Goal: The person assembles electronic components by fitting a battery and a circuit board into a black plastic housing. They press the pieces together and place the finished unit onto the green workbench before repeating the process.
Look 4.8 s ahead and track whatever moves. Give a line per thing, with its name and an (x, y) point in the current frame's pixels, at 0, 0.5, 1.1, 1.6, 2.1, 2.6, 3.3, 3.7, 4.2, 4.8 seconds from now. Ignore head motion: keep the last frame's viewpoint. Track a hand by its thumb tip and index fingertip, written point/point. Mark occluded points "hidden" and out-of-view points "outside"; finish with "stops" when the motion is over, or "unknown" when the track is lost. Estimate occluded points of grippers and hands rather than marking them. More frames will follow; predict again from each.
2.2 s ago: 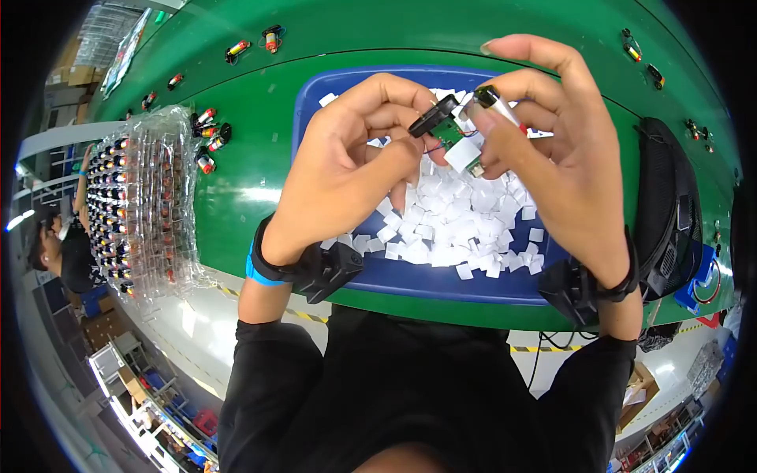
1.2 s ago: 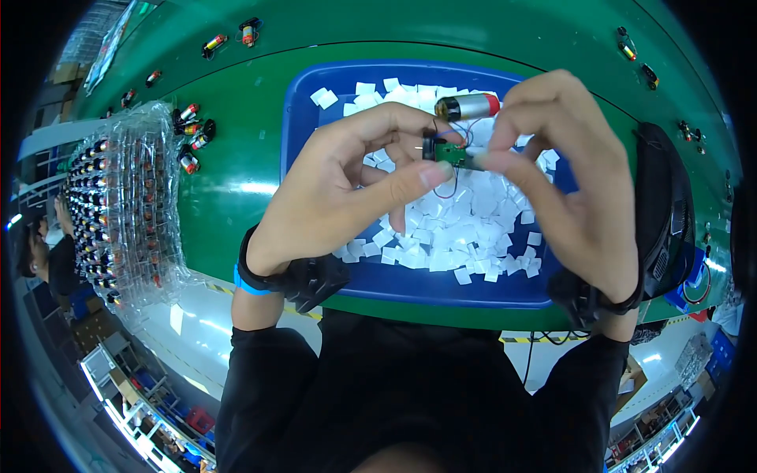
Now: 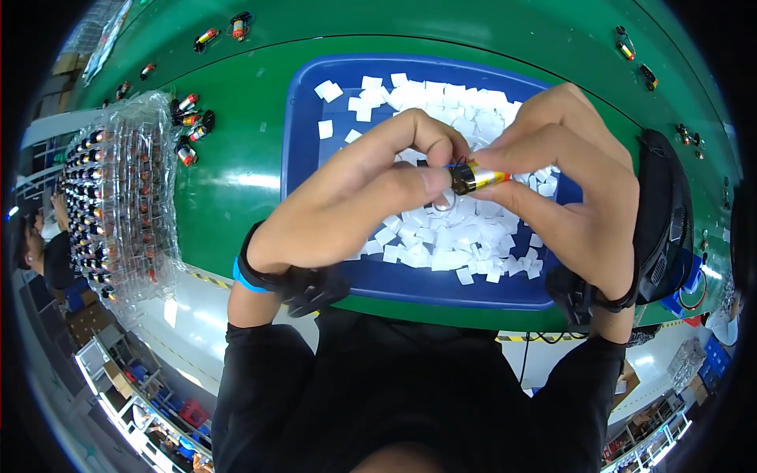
battery and circuit board assembly: (467, 177) (443, 174) (440, 161) (456, 142) (494, 136) (475, 130) outside stops
battery and circuit board assembly: (201, 127) (201, 127) (201, 127) (201, 127) (201, 127) (201, 127) (201, 127) (240, 149) (455, 136) (485, 120)
left hand: (436, 171)/(444, 161) (423, 131)/(435, 135) (439, 186)/(458, 143) (459, 183)/(458, 120) (447, 173)/(446, 112) (455, 151)/(455, 100) (204, 93)/(188, 78) (250, 151)/(242, 130) (425, 128)/(442, 117) (429, 145)/(452, 108)
right hand: (498, 194)/(494, 159) (470, 188)/(465, 182) (486, 175)/(478, 155) (503, 172)/(528, 139) (471, 188)/(482, 151) (480, 162)/(462, 159) (475, 195)/(487, 145) (472, 185)/(475, 155) (468, 188)/(487, 108) (501, 141)/(501, 84)

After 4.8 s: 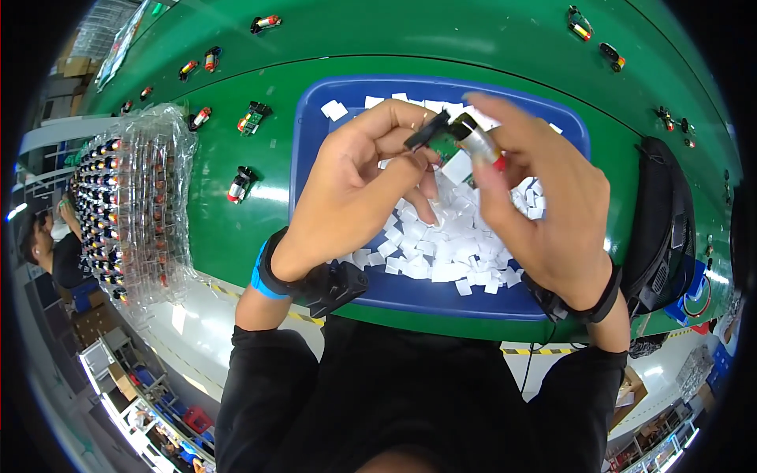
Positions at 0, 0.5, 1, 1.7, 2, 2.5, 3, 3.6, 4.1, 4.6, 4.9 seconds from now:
battery and circuit board assembly: (459, 142) (454, 141) (435, 140) (429, 130) (449, 160) (454, 176) (443, 196) (414, 197) (431, 167) (439, 175) (443, 177)
left hand: (421, 163)/(443, 127) (441, 171)/(452, 139) (436, 166)/(442, 152) (431, 159)/(428, 130) (436, 176)/(431, 154) (437, 195)/(441, 173) (427, 160)/(426, 150) (422, 154)/(421, 143) (432, 178)/(446, 134) (453, 203)/(454, 146) (451, 197)/(456, 142)
right hand: (488, 157)/(483, 104) (495, 141)/(492, 87) (482, 182)/(479, 159) (505, 155)/(511, 128) (473, 170)/(472, 132) (488, 187)/(487, 154) (471, 214)/(468, 197) (462, 221)/(453, 200) (482, 197)/(467, 173) (491, 202)/(466, 171) (485, 199)/(469, 171)

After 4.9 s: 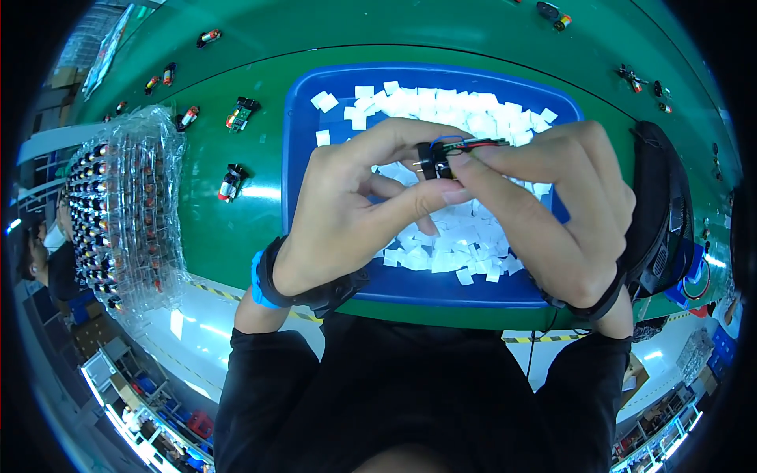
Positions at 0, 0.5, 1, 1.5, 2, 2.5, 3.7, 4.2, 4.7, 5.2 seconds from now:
battery and circuit board assembly: (452, 157) (454, 146) (447, 163) outside (227, 28) stops
battery and circuit board assembly: (242, 114) (242, 114) (242, 114) (241, 106) (239, 99) (461, 130) (452, 135) (428, 143) (451, 155) (453, 184)
left hand: (454, 183)/(456, 126) (434, 174)/(425, 104) (445, 181)/(438, 117) outside/(312, 6) (252, 112)/(245, 83) (446, 147)/(430, 83) (432, 172)/(423, 101) (424, 178)/(426, 117) (436, 174)/(435, 130) (431, 191)/(425, 172)
right hand: (488, 185)/(473, 154) (466, 193)/(480, 155) (468, 187)/(465, 170) (487, 160)/(483, 153) (484, 176)/(490, 160) (471, 173)/(493, 145) (493, 188)/(475, 166) (487, 184)/(481, 151) (475, 175)/(481, 139) (485, 204)/(491, 178)

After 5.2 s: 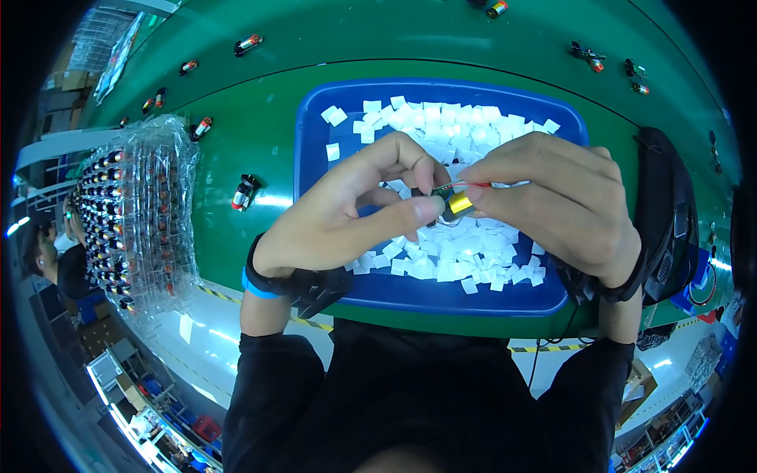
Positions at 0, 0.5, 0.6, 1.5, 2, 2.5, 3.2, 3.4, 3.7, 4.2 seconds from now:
battery and circuit board assembly: (452, 199) (442, 195) (432, 201) (424, 206) (443, 165) (454, 157) (444, 173) (447, 175) stops
left hand: (433, 204)/(429, 186) (425, 169)/(418, 170) (417, 155)/(415, 162) (421, 142)/(433, 154) (427, 154)/(449, 169) (440, 171)/(452, 158) (426, 197)/(445, 153) (431, 196)/(449, 155) (436, 168)/(442, 152) (431, 166)/(452, 163)
right hand: (485, 217)/(490, 192) (472, 220)/(475, 187) (462, 224)/(465, 194) (460, 229)/(466, 196) (476, 188)/(488, 152) (484, 177)/(490, 162) (482, 185)/(470, 152) (483, 184)/(473, 153) (499, 187)/(486, 164) (495, 205)/(478, 179)

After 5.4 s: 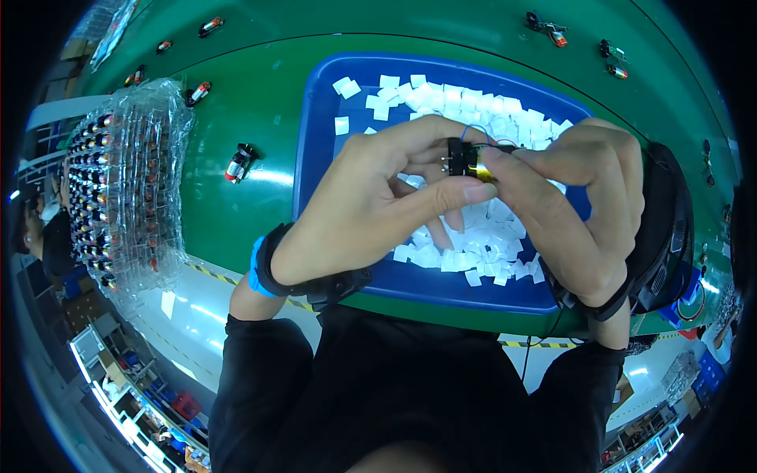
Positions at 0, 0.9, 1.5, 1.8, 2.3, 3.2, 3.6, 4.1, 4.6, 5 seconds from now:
battery and circuit board assembly: (475, 160) (493, 166) (432, 65) outside stops
battery and circuit board assembly: hidden outside outside outside outside (507, 137) (483, 128) (479, 119) (478, 160) (465, 185)
left hand: (478, 196)/(483, 145) (477, 191)/(482, 133) (439, 85)/(432, 62) outside outside (444, 143)/(442, 82) (456, 176)/(459, 138) (451, 160)/(454, 127) (439, 163)/(448, 150) (448, 134)/(462, 142)
right hand: (508, 178)/(498, 153) (506, 199)/(506, 174) (495, 176)/(504, 172) (488, 205)/(517, 180) (513, 167)/(538, 137) (531, 182)/(530, 157) (504, 176)/(516, 142) (526, 172)/(529, 152) (487, 183)/(487, 139) (487, 206)/(495, 182)

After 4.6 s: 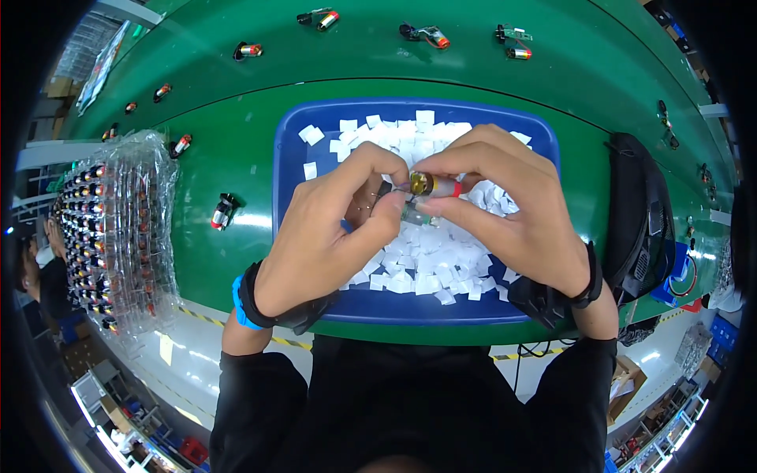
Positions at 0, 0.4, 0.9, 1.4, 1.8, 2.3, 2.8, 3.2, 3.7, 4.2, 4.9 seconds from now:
battery and circuit board assembly: (420, 195) (409, 219) (388, 209) (409, 226) (411, 226) (404, 232) (407, 184) (381, 182) (395, 173) (405, 174) (395, 176)
left hand: (392, 201)/(400, 188) (394, 174)/(410, 178) (343, 151)/(361, 158) (364, 170)/(370, 175) (365, 169)/(370, 175) (365, 175)/(370, 181) (378, 166)/(392, 155) (367, 152)/(385, 142) (390, 175)/(400, 144) (411, 205)/(414, 161) (399, 208)/(390, 146)
right hand: (437, 212)/(429, 174) (439, 233)/(439, 212) (556, 303)/(567, 270) (545, 290)/(555, 269) (559, 283)/(570, 279) (559, 299)/(568, 288) (500, 233)/(511, 221) (459, 221)/(450, 193) (445, 192)/(424, 162) (449, 192)/(420, 161) (423, 204)/(433, 176)

